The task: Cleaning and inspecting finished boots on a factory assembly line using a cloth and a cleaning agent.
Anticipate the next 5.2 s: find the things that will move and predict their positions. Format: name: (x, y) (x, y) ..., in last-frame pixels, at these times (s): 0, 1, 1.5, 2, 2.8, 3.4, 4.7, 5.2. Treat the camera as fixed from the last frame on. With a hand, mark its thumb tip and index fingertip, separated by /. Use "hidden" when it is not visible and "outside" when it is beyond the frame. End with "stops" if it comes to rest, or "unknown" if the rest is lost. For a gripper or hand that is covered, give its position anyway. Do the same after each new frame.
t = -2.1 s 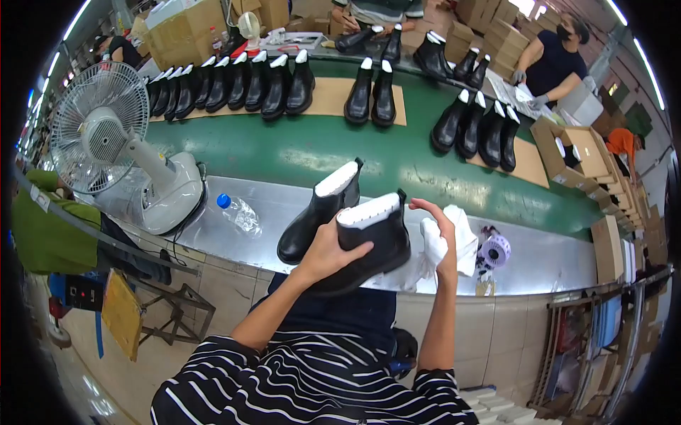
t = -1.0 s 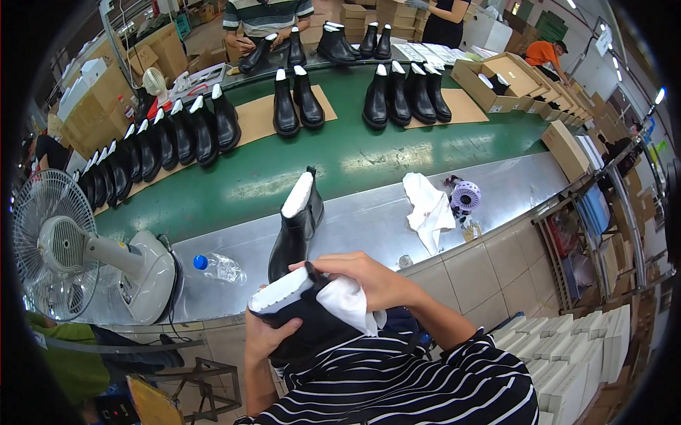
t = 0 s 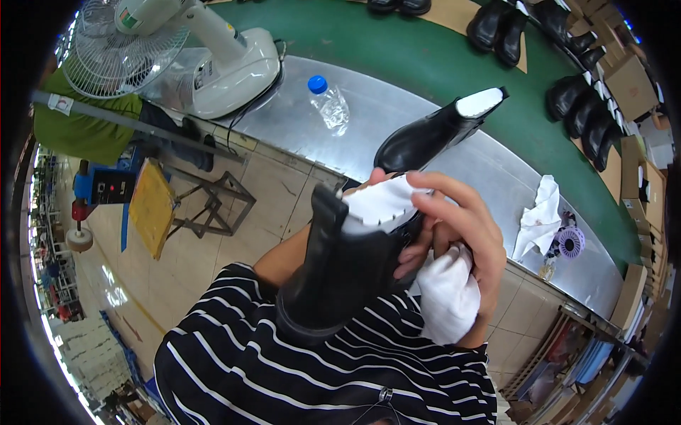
black ankle boot: (346, 260) (349, 265) (350, 258) (381, 268) (411, 273) (415, 267) (465, 229) (465, 229)
black ankle boot: (434, 133) (434, 133) (434, 133) (434, 133) (434, 133) (434, 133) (443, 138) (479, 133)
white wiping cloth: (447, 294) (425, 268) (478, 271) (429, 289) (441, 299) (453, 286) (519, 316) (526, 327)
left hand: (374, 162)/(429, 229) (371, 166)/(427, 201) (350, 199)/(405, 222) (388, 264)/(394, 221) (397, 211)/(421, 221) (417, 194)/(443, 211) (468, 147)/(465, 117) (487, 217)/(520, 264)
right hand: (417, 262)/(421, 200) (397, 252)/(389, 204) (477, 221)/(453, 195) (403, 292)/(395, 268) (426, 291)/(413, 274) (433, 284)/(429, 255) (557, 308)/(531, 298) (511, 303)/(500, 264)

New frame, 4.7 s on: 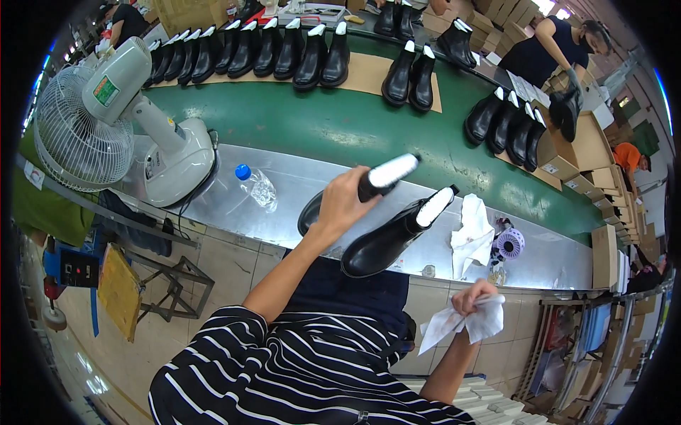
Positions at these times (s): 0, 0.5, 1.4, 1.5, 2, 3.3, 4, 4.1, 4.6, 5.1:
black ankle boot: (356, 193) (359, 184) (353, 187) (349, 185) (338, 188) (382, 196) (366, 198) (362, 199) (365, 199) (373, 197)
white wiping cloth: (466, 322) (457, 326) (441, 317) (444, 312) (427, 313) (405, 263) (404, 252) (397, 257) (399, 261) (404, 258)
left hand: (376, 195)/(367, 170) (364, 249)/(397, 275) (338, 214)/(380, 269) (332, 214)/(376, 269) (329, 235)/(359, 261) (379, 238)/(358, 181) (367, 239)/(351, 197) (366, 235)/(348, 192) (369, 235)/(352, 190) (371, 230)/(349, 182)
right hand: (501, 302)/(473, 303) (427, 310)/(411, 283) (418, 319)/(403, 271) (421, 324)/(400, 277) (412, 313)/(403, 282) (389, 225)/(465, 143) (377, 228)/(432, 142) (375, 231)/(428, 144) (380, 229)/(437, 144) (395, 221)/(451, 147)

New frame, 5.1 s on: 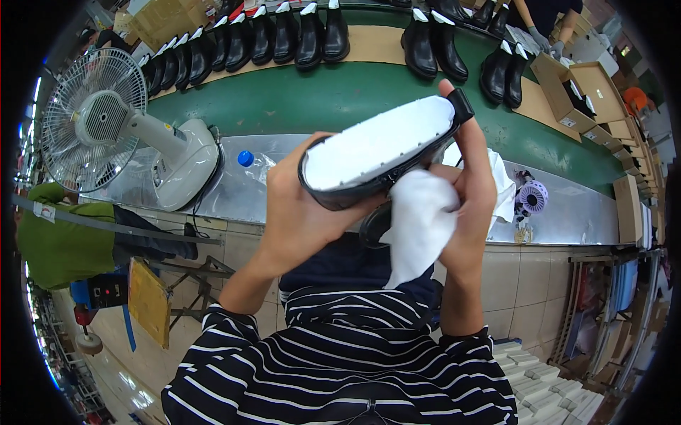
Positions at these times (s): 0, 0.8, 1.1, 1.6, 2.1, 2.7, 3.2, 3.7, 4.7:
black ankle boot: (376, 226) (376, 226) (376, 226) (376, 226) (376, 226) (376, 226) (376, 226) (376, 226) (392, 44)
black ankle boot: (381, 159) (358, 143) (356, 142) (350, 136) (342, 133) (336, 135) (350, 131) (388, 163) (344, 36)
white wiping cloth: (420, 221) (393, 250) (395, 243) (386, 236) (379, 236) (372, 219) (451, 264) (492, 298) (418, 145)
left hand: (381, 194)/(351, 145) (354, 173)/(346, 119) (344, 168)/(342, 119) (343, 172)/(330, 125) (334, 163)/(316, 115) (329, 166)/(297, 129) (372, 150)/(342, 124) (414, 171)/(394, 134) (384, 26)/(358, 29)
right hand: (405, 180)/(456, 90) (371, 239)/(373, 194) (377, 240)/(364, 210) (372, 225)/(366, 199) (371, 219)/(362, 197) (365, 212)/(359, 182) (459, 250)/(447, 214) (520, 264)/(518, 254) (436, 105)/(426, 111)

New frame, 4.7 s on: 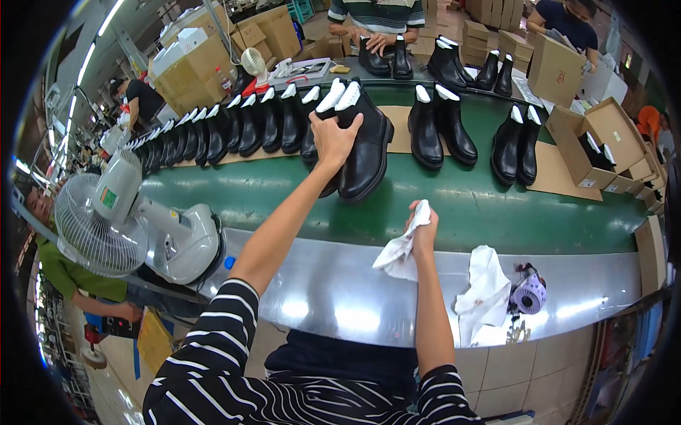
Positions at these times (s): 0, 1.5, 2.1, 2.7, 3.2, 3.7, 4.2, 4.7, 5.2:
black ankle boot: (364, 147) (400, 142) stops
black ankle boot: (328, 133) (372, 142) stops
white wiping cloth: (404, 246) (408, 248) (413, 243) (394, 304) (373, 366) (372, 378) stops
black ankle boot: (338, 120) (338, 120) (307, 125) (346, 295) (343, 344) stops
black ankle boot: (312, 127) (312, 127) (269, 144) (304, 270) (318, 270) stops
left hand: (364, 120)/(342, 124) (350, 109)/(329, 108) (304, 131)/(275, 130) (337, 303)/(324, 277) (318, 355)/(318, 322) (236, 284)/(223, 279) (240, 266)/(210, 257) (246, 267)/(213, 257) (234, 277)/(200, 276)
right hand: (425, 202)/(415, 209) (424, 205)/(418, 211) (426, 196)/(413, 202) (380, 280)/(378, 258) (365, 347)/(365, 315) (369, 357)/(372, 339) (374, 360)/(379, 340) (375, 356)/(378, 338) (376, 353)/(378, 335)

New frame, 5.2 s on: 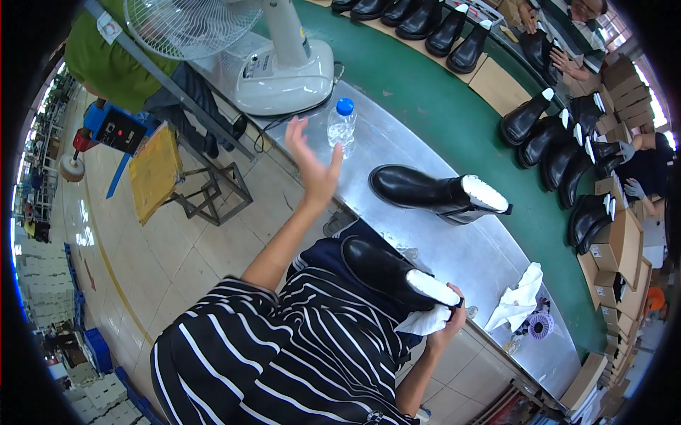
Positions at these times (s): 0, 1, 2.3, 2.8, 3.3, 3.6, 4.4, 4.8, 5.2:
white wiping cloth: (426, 321) (453, 343) (462, 332) (442, 352) (425, 341) (431, 348) (467, 357) (433, 351) (415, 345)
black ankle boot: (396, 274) (430, 297) (443, 281) (376, 301) (365, 310) (369, 320) (381, 307) (389, 309) (382, 308)
left hand: (343, 144)/(299, 120) (421, 309)/(436, 259) (443, 290)/(452, 231) (406, 258)/(440, 277) (418, 260)/(439, 274) (414, 283)/(438, 289) (405, 263)/(436, 295) (423, 290)/(433, 267) (415, 284)/(431, 274)
right hand: (440, 300)/(451, 285) (447, 327)/(481, 294) (470, 311)/(497, 274) (442, 321)/(471, 269) (412, 329)/(429, 279) (415, 333)/(432, 290) (481, 322)/(453, 296) (421, 329)/(413, 304) (405, 333)/(400, 316)

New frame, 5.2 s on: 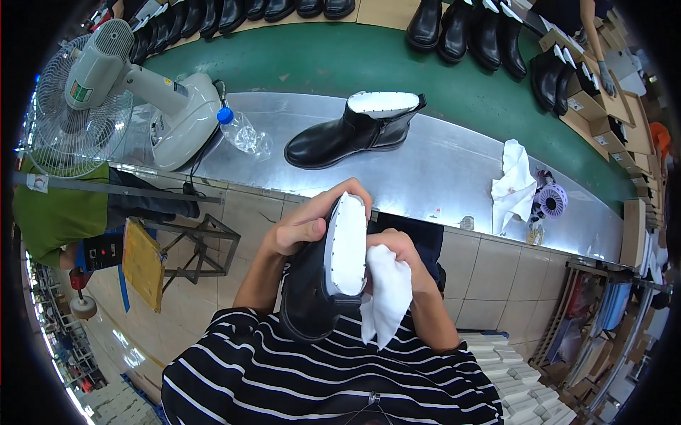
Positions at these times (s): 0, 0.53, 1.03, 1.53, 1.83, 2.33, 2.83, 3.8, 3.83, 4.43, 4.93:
white wiping cloth: (387, 292) (402, 298) (405, 290) (437, 285) (428, 287) (420, 290) (493, 282) (413, 238) (410, 242) (389, 238) (388, 252)
black ankle boot: (325, 271) (344, 265) (339, 261) (355, 238) (363, 242) (365, 230) (439, 195) (439, 172) stops
left hand: (319, 232)/(366, 211) (341, 221)/(393, 206) (338, 211)/(382, 197) (364, 195)/(383, 186) (367, 235)/(389, 195) (379, 213)/(398, 186) (442, 192)/(423, 151) (396, 260)/(417, 233) (396, 265)/(420, 238) (386, 269)/(394, 256) (249, 136)/(222, 121)
right hand: (366, 285)/(356, 269) (390, 284)/(380, 277) (386, 271)/(379, 271) (419, 241)/(395, 270) (410, 260)/(399, 258) (402, 264)/(390, 265) (492, 261)/(488, 247) (415, 216)/(424, 188) (417, 216)/(426, 189) (427, 245)/(419, 255) (390, 210)/(376, 173)

